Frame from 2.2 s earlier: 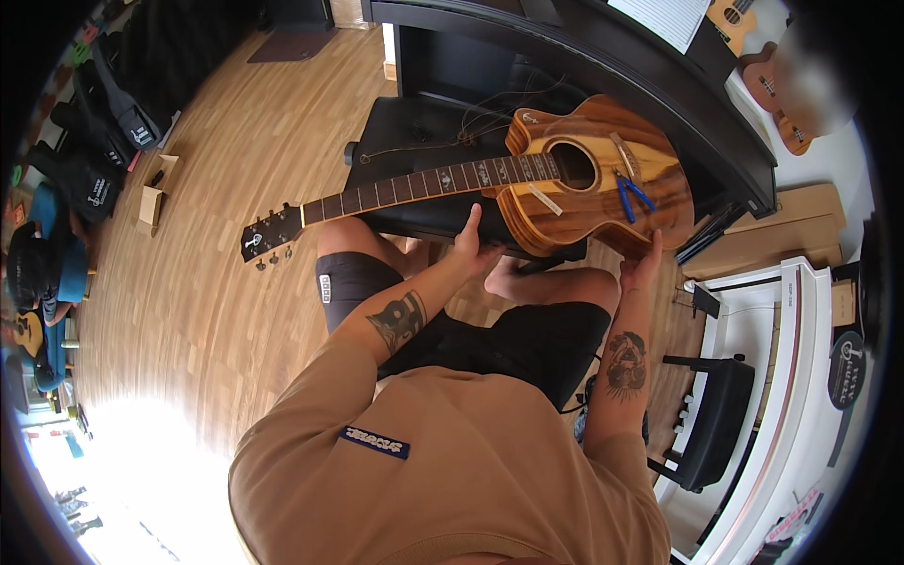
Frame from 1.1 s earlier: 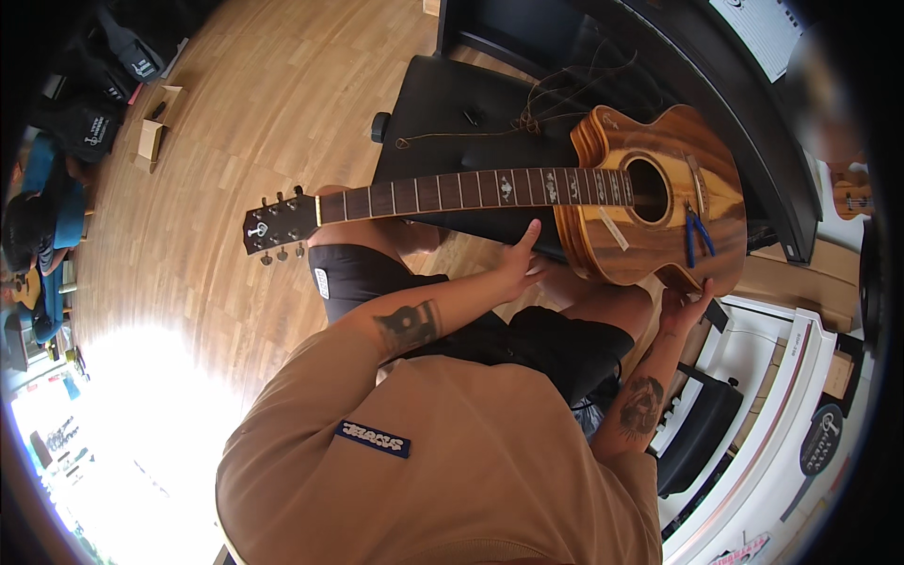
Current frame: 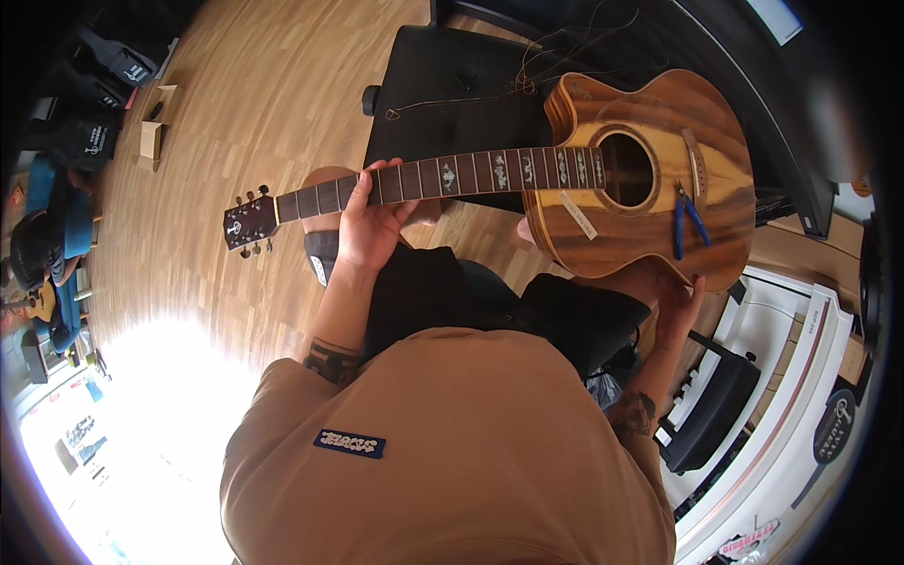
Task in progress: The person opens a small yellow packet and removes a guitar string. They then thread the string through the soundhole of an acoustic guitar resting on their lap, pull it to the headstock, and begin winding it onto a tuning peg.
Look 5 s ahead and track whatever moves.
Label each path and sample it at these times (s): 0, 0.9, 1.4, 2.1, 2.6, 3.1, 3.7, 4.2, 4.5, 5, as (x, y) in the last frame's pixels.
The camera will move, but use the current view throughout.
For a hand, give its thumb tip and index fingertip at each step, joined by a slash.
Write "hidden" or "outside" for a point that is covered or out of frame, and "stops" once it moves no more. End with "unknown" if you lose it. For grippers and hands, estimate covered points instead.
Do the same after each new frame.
new guitar string: hidden (661, 183) (653, 196) (631, 181) (635, 188) (582, 236) (569, 249) (577, 203) (567, 268) (563, 234)
left hand: (361, 174)/(382, 164) (488, 191)/(504, 183) (611, 211)/(621, 191) (569, 246)/(577, 197) (569, 260)/(579, 204) (564, 238)/(578, 216) (561, 269)/(565, 259) (558, 282)/(555, 273) (557, 300)/(557, 297) (552, 268)/(567, 258)
right hand: (702, 282)/(683, 266) (665, 245)/(631, 259) (668, 246)/(636, 251) (610, 233)/(618, 219) (594, 253)/(619, 227) (582, 255)/(626, 209) (608, 235)/(636, 225) (595, 255)/(603, 219) (593, 235)/(606, 220) (587, 247)/(595, 233)

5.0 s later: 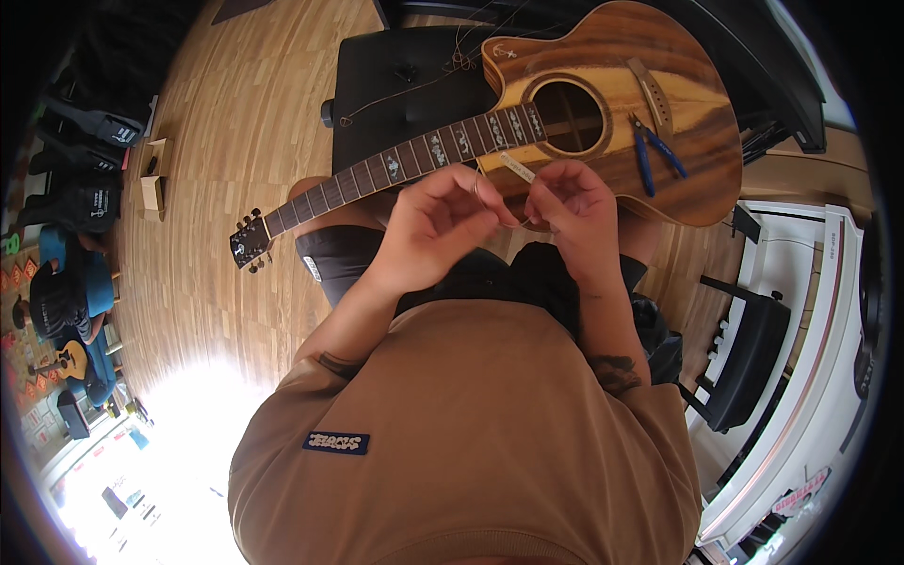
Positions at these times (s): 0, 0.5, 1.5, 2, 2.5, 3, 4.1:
new guitar string: (497, 184) (491, 163) (504, 205) (485, 189) (488, 187) (493, 175) (491, 180)
left hand: (489, 217)/(500, 203) (435, 165)/(449, 145) (481, 226)/(493, 215) (458, 205)/(466, 192) (437, 180)/(446, 163) (438, 184)/(448, 168) (446, 177)/(456, 165)
right hand: (531, 192)/(540, 178) (525, 220)/(522, 200) (513, 202)/(521, 218) (516, 200)/(511, 199) (517, 226)/(505, 215) (511, 232)/(504, 207) (542, 162)/(528, 168)

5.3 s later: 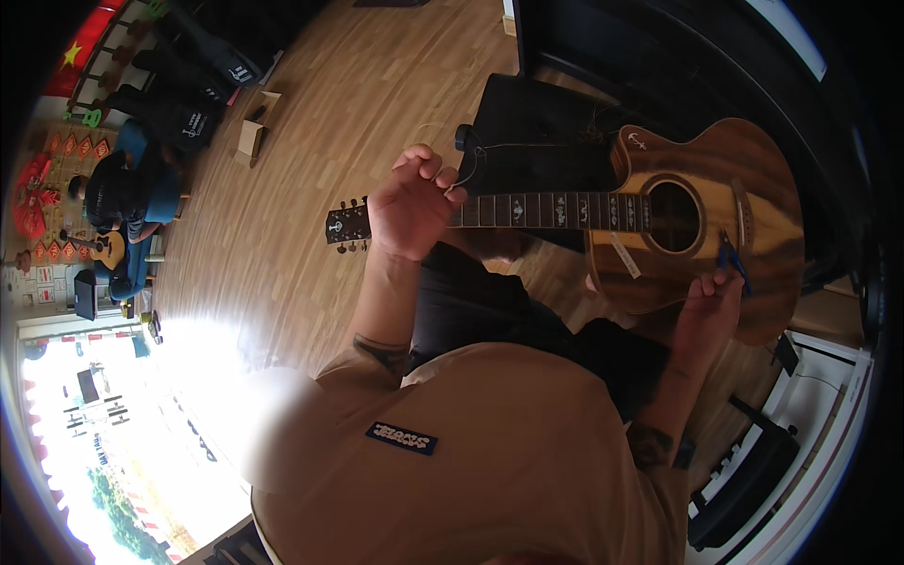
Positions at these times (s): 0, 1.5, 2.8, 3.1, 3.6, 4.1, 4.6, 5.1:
new guitar string: (551, 144) (721, 280) (706, 266) (706, 277) (671, 308) (711, 299) (706, 290) (714, 262)
left hand: (406, 157)/(418, 151) (367, 172)/(313, 163) (532, 129)/(530, 124) (526, 136)/(528, 123) (623, 163)/(634, 155) (716, 285)/(729, 266) (698, 292)/(699, 289) (705, 255)/(711, 254)
right hand: (727, 288)/(733, 284) (767, 284)/(765, 272) (713, 263)/(724, 257) (713, 276)/(718, 270) (699, 272)/(703, 257) (721, 287)/(728, 272) (726, 289)/(729, 277) (721, 275)/(731, 271)

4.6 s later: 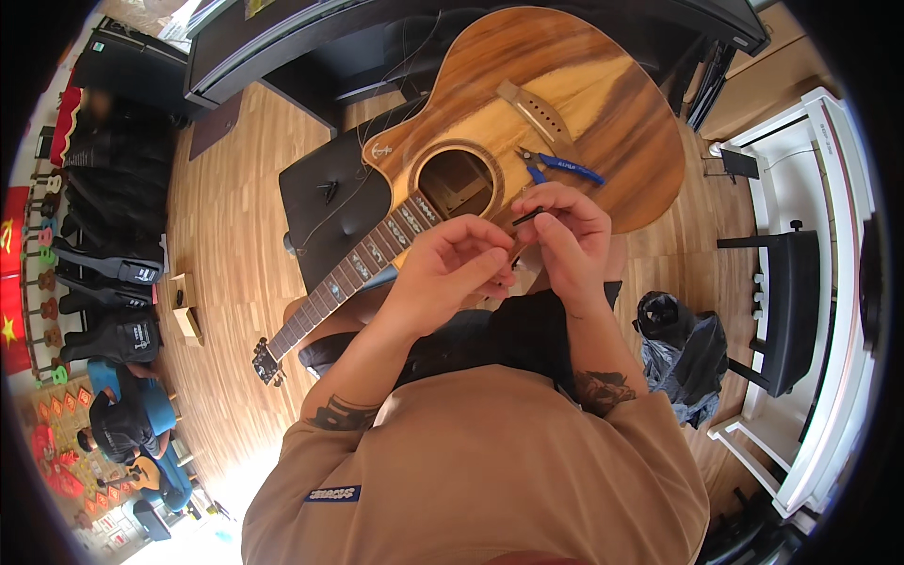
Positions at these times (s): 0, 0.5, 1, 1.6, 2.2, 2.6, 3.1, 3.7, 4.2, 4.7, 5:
new guitar string: (511, 240) (507, 202) (505, 196) (481, 248) (468, 267) (489, 280) (491, 209) (520, 104) (528, 102) stops
black bridge pin: (527, 216) (541, 201) (561, 205) (596, 214) (583, 229) (585, 209) (586, 187) (575, 77) (570, 92) (548, 94) (543, 97)
left hand: (500, 251)/(504, 245) (480, 211)/(492, 200) (455, 213)/(472, 202) (422, 265)/(440, 253) (417, 293)/(426, 270) (459, 297)/(462, 281) (488, 217)/(484, 212) (515, 106)/(510, 103) (520, 102)/(521, 97) stops
right hand: (539, 216)/(530, 204) (534, 202)/(539, 190) (564, 193)/(553, 188) (512, 223)/(515, 210) (506, 254)/(509, 248) (496, 270)/(497, 261) (562, 192)/(549, 183) (592, 79)/(581, 70) (573, 92)/(573, 80) (558, 92)/(556, 82) (553, 95)/(549, 83)

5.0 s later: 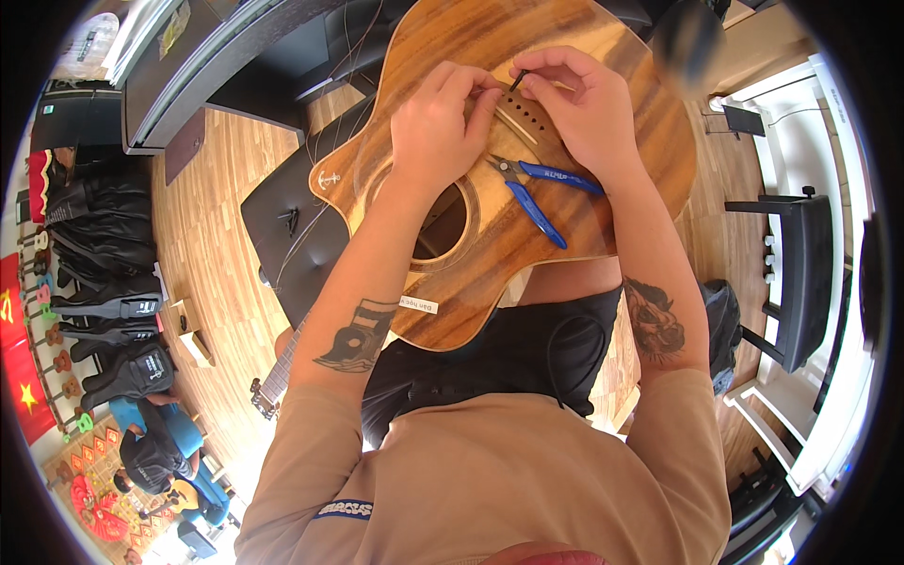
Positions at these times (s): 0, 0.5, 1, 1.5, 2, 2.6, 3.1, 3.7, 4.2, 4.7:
new guitar string: (503, 90) (501, 90) (498, 92) (499, 92) (500, 95) (500, 97) (412, 85) (493, 99) (497, 99) (403, 89)
black bridge pin: (517, 81) (517, 81) (507, 87) (508, 86) (508, 91) (507, 91) (505, 87) (504, 89) stops
left hand: (496, 92)/(489, 88) (491, 96)/(485, 94) (493, 97)/(486, 93) (493, 98)/(486, 94) (495, 100)/(488, 94) (492, 104)/(493, 98) (494, 97)/(494, 91) (479, 105)/(483, 96) (485, 105)/(489, 96) (489, 104)/(490, 95)
right hand: (531, 78)/(523, 62) (527, 71)/(528, 58) (526, 83)/(531, 74) (524, 81)/(530, 70) (526, 85)/(531, 76) (524, 84)/(529, 75) (516, 86)/(516, 76) (516, 85)/(510, 76) (515, 86)/(512, 77) (515, 98)/(511, 89)

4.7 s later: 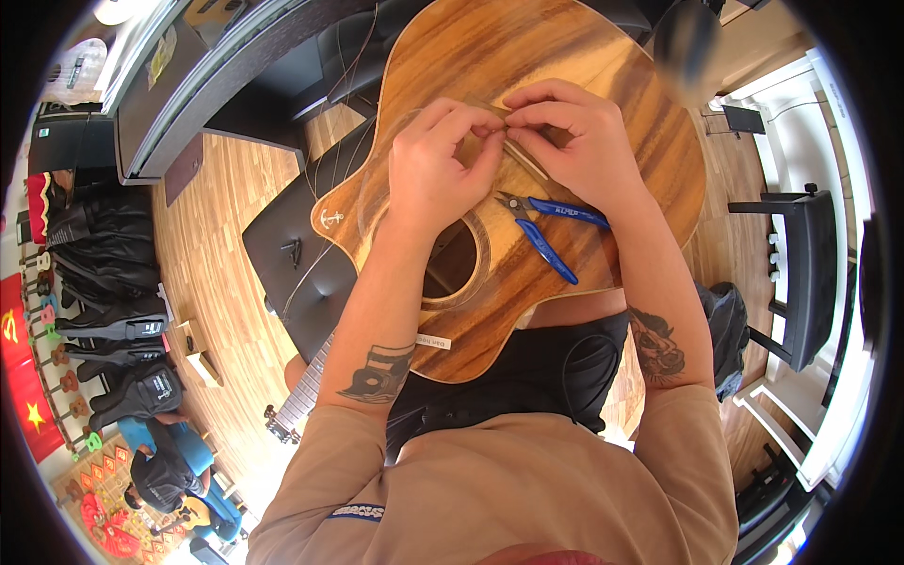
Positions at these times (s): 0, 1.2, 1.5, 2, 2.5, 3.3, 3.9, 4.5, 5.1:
new guitar string: (403, 120) (364, 188) (364, 190) (362, 197) (460, 170) (340, 350) (342, 347) (405, 281) (376, 300)
black bridge pin: (504, 124) (507, 122) (507, 121) (499, 129) (489, 137) (444, 162) (444, 162) (444, 162) hidden
left hand: (493, 133)/(494, 124) (495, 129)/(497, 117) (498, 128)/(498, 122) (499, 129)/(498, 123) (441, 197)/(442, 186) (318, 384)/(317, 379) (318, 387)/(314, 385) (382, 333)/(381, 329) (365, 347)/(361, 343)
right hand: (520, 127)/(516, 117) (533, 127)/(519, 121) (540, 125)/(517, 111) (539, 127)/(517, 118) (528, 162)/(504, 129) (410, 333)/(376, 315) (413, 271)/(402, 253) (523, 104)/(528, 97) (518, 137)/(490, 92)

